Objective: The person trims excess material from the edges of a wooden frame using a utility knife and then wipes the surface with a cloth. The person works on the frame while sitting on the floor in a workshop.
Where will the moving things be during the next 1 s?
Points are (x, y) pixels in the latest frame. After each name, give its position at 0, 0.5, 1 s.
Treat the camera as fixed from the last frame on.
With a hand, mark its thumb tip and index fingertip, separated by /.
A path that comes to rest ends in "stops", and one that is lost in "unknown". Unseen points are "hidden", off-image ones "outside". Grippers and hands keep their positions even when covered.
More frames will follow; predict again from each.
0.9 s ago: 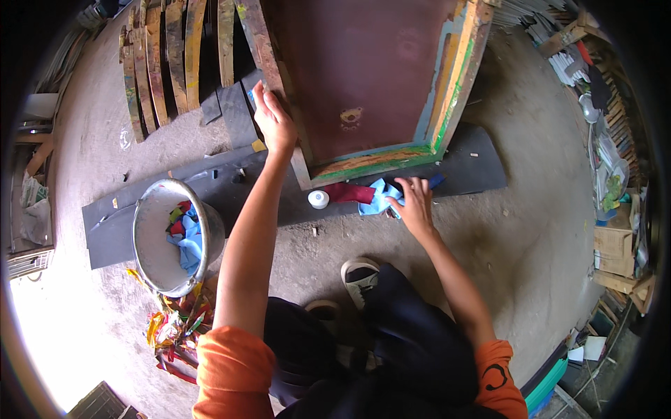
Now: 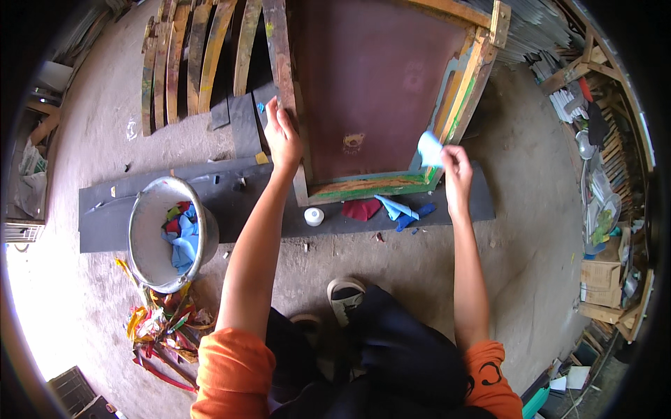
light blue cloth: (430, 149) (387, 88) (329, 120)
right hand: (442, 153)/(441, 152) (364, 114)/(379, 85) (328, 150)/(323, 118)

